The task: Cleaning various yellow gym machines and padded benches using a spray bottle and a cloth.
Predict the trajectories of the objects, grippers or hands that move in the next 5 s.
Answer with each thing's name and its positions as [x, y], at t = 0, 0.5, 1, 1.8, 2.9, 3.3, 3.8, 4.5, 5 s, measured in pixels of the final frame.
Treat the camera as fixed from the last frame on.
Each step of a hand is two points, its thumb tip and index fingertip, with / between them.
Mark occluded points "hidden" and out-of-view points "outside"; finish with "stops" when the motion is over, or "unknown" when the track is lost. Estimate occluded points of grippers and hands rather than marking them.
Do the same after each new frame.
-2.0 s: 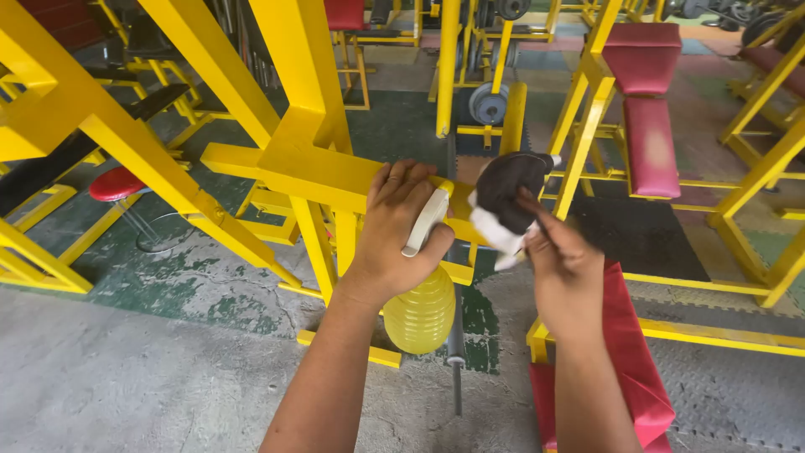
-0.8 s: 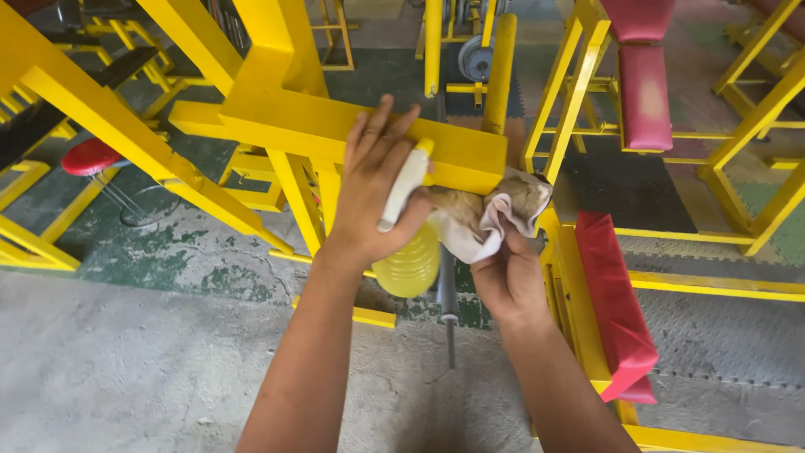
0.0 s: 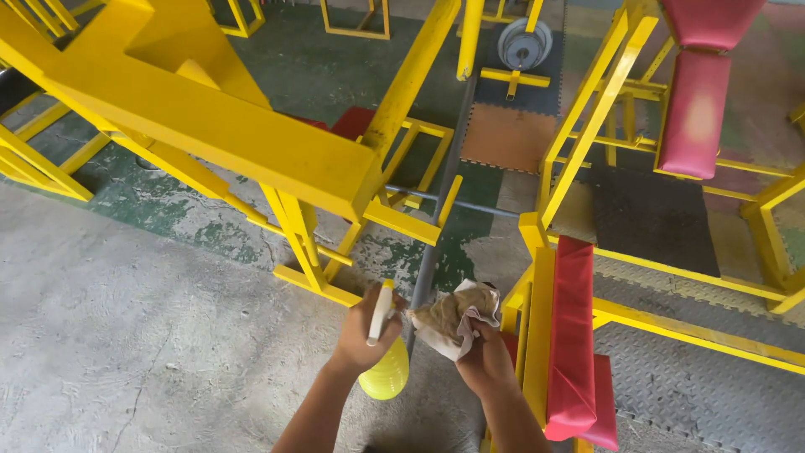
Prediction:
yellow spray bottle: [384, 355] [396, 348] [401, 301] [400, 254] [389, 257] [392, 265] [418, 279] [424, 280] [424, 282]
dark and white cleaning cloth: [455, 317] [436, 277] [446, 234] [388, 206] [389, 209] [376, 211] [462, 230] [463, 202] [450, 247]
left hand: [394, 320]/[393, 298] [426, 320]/[426, 314] [415, 277]/[416, 265] [399, 234]/[399, 224] [389, 237]/[384, 230] [396, 246]/[387, 236] [422, 256]/[414, 248] [428, 257]/[422, 247] [429, 263]/[426, 250]
right hand: [476, 319]/[474, 312] [459, 288]/[449, 289] [450, 234]/[444, 230] [402, 223]/[391, 209] [403, 226]/[392, 211] [395, 223]/[378, 213] [485, 239]/[475, 223] [465, 218]/[467, 201] [461, 254]/[455, 247]

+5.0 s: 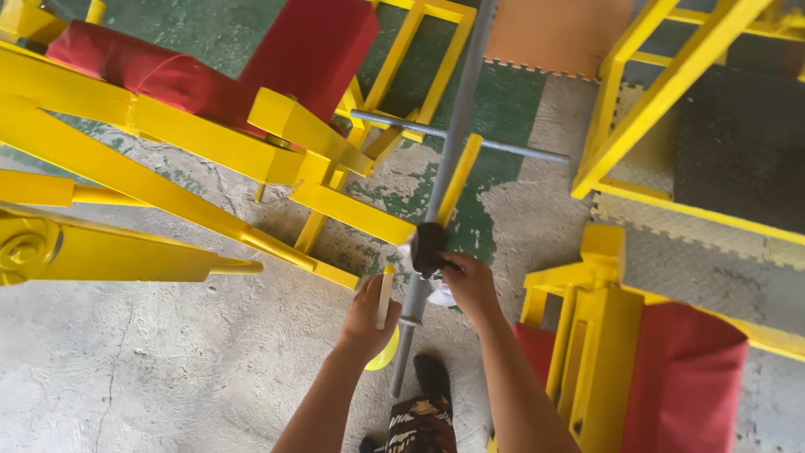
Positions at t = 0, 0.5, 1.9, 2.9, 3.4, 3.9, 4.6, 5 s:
yellow spray bottle: [384, 337] outside outside outside outside outside outside outside
dark and white cleaning cloth: [431, 258] [706, 434] outside [585, 355] outside [555, 417] outside outside
left hand: [392, 304]/[390, 281] outside/[480, 444] outside outside/[539, 431] outside outside outside outside
right hand: [446, 270]/[439, 257] outside outside [555, 383]/[591, 374] outside outside/[560, 432] outside outside

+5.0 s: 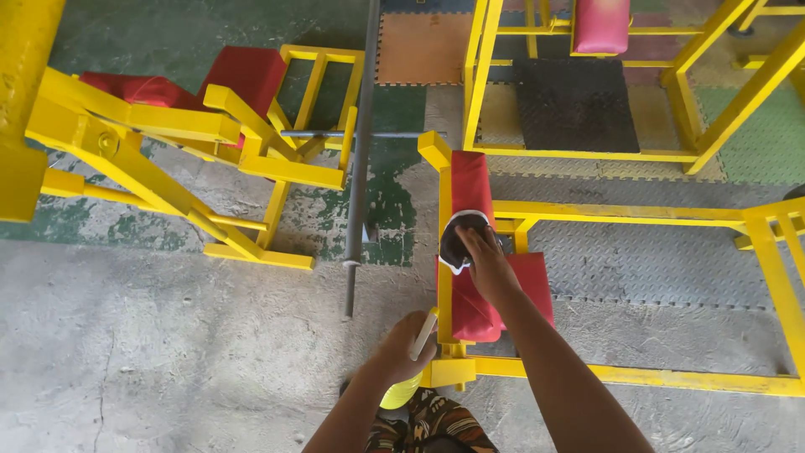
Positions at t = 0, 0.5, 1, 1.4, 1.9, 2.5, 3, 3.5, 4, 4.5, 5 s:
yellow spray bottle: [405, 377] [410, 390] [411, 387] [434, 371] [483, 334] [506, 326] [515, 320] [504, 341] [493, 364] [506, 420] [508, 410]
dark and white cleaning cloth: [463, 240] [460, 292] [460, 313] [457, 267] [463, 248] [460, 237] [451, 245] [457, 270] [458, 286] [483, 314] [477, 304]
left hand: [430, 345]/[431, 326] [437, 356]/[437, 341] [439, 347]/[436, 334] [455, 334]/[449, 318] [482, 288]/[477, 285] [490, 278]/[482, 277] [506, 290]/[497, 282] [486, 297]/[484, 288] [487, 329]/[464, 316] [498, 383]/[490, 358] [507, 386]/[492, 365]
right hand: [474, 262]/[460, 228] [476, 310]/[453, 291] [481, 334]/[461, 317] [481, 272]/[457, 266] [479, 263]/[458, 251] [487, 247]/[461, 243] [472, 250]/[453, 253] [487, 283]/[467, 275] [484, 304]/[463, 289] [489, 339]/[481, 311] [481, 332]/[476, 310]

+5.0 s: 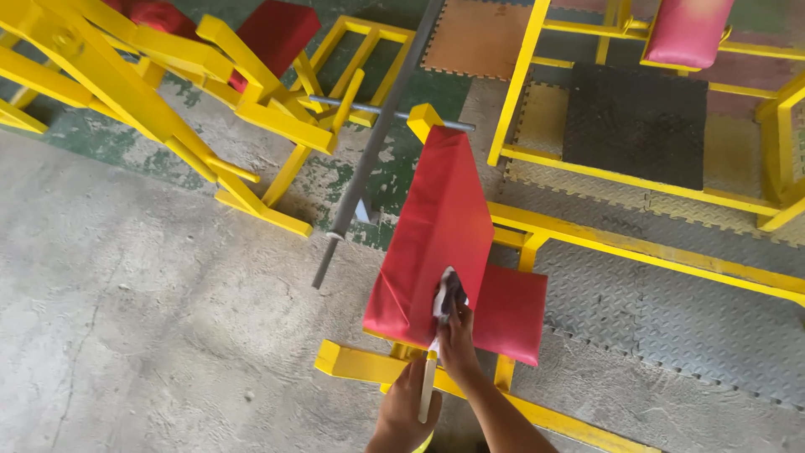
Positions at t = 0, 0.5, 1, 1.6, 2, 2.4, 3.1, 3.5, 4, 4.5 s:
yellow spray bottle: [425, 415] [442, 397] [444, 392] [445, 391] [457, 383] [470, 366] [471, 367] [465, 399] [448, 412] [449, 395]
dark and white cleaning cloth: [448, 299] [448, 300] [452, 296] [473, 295] [466, 242] [483, 236] [490, 296] [461, 300] [468, 316] [470, 330]
left hand: [433, 390]/[426, 363] [445, 381]/[437, 357] [446, 376]/[444, 357] [448, 374]/[447, 352] [459, 372]/[459, 349] [470, 354]/[464, 332] [473, 356]/[465, 335] [469, 388]/[464, 369] [448, 400]/[439, 375] [453, 385]/[437, 356]
right hand: [444, 330]/[445, 305] [449, 319]/[448, 309] [454, 324]/[452, 300] [471, 289]/[468, 289] [460, 277]/[459, 247] [479, 246]/[478, 226] [483, 302]/[481, 297] [457, 332]/[451, 308] [456, 338]/[461, 318] [465, 333]/[469, 314]

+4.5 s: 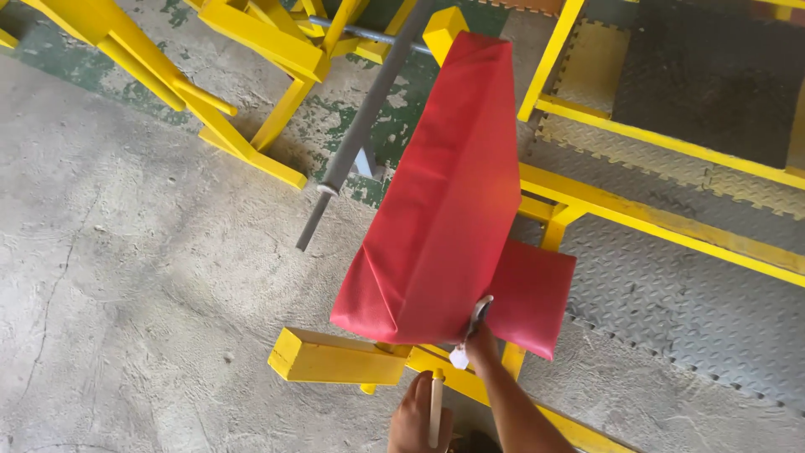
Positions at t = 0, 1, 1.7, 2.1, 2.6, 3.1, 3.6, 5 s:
yellow spray bottle: [436, 419] outside outside outside outside outside outside outside
dark and white cleaning cloth: [473, 327] [355, 340] [380, 354] [338, 336] [410, 428] [410, 382] [520, 384] [571, 442]
left hand: [443, 407]/[428, 368] outside/[326, 432] outside/[267, 440] outside/[266, 438] outside/[290, 447] outside outside/[385, 428] outside
right hand: [467, 331]/[474, 308] [365, 395]/[355, 343] [361, 402]/[381, 358] [335, 383]/[305, 343] [411, 440]/[451, 406] [397, 424]/[414, 376] [501, 415]/[517, 388] outside/[557, 431]

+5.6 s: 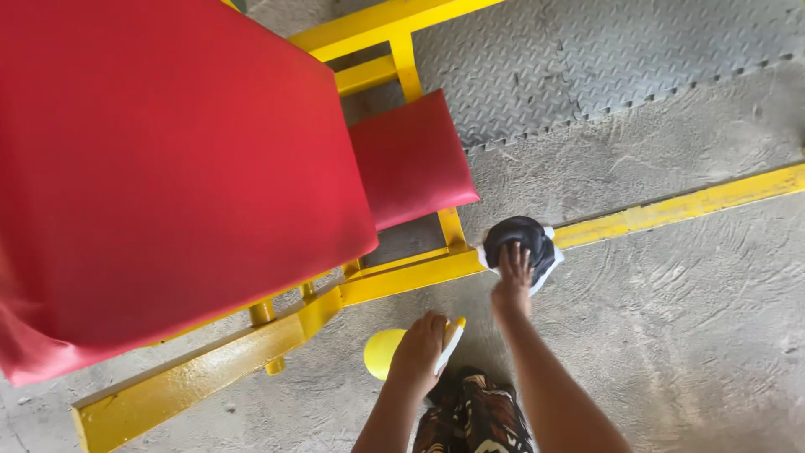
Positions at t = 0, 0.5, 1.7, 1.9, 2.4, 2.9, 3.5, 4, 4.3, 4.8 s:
yellow spray bottle: [400, 352] [462, 344] [679, 254] [686, 252] [623, 285] [519, 305] [388, 331] [453, 315] [568, 283] [673, 263]
dark and white cleaning cloth: [521, 250] [550, 258] [711, 205] [803, 196] [679, 217] [646, 218] [384, 275] [511, 242] [648, 210] [652, 201]
left hand: [442, 362]/[445, 329] [504, 339]/[502, 308] [720, 263]/[724, 233] [727, 259]/[727, 230] [658, 289]/[651, 247] [530, 302]/[517, 267] [395, 327]/[373, 299] [478, 318]/[467, 277] [608, 284]/[598, 242] [719, 249]/[690, 216]
right hand: [505, 287]/[501, 249] [529, 282]/[534, 248] [716, 233]/[702, 207] [780, 234]/[789, 189] [660, 258]/[656, 209] [626, 234]/[621, 205] [372, 312]/[365, 289] [510, 259]/[492, 239] [651, 234]/[628, 208] [665, 226]/[650, 204]

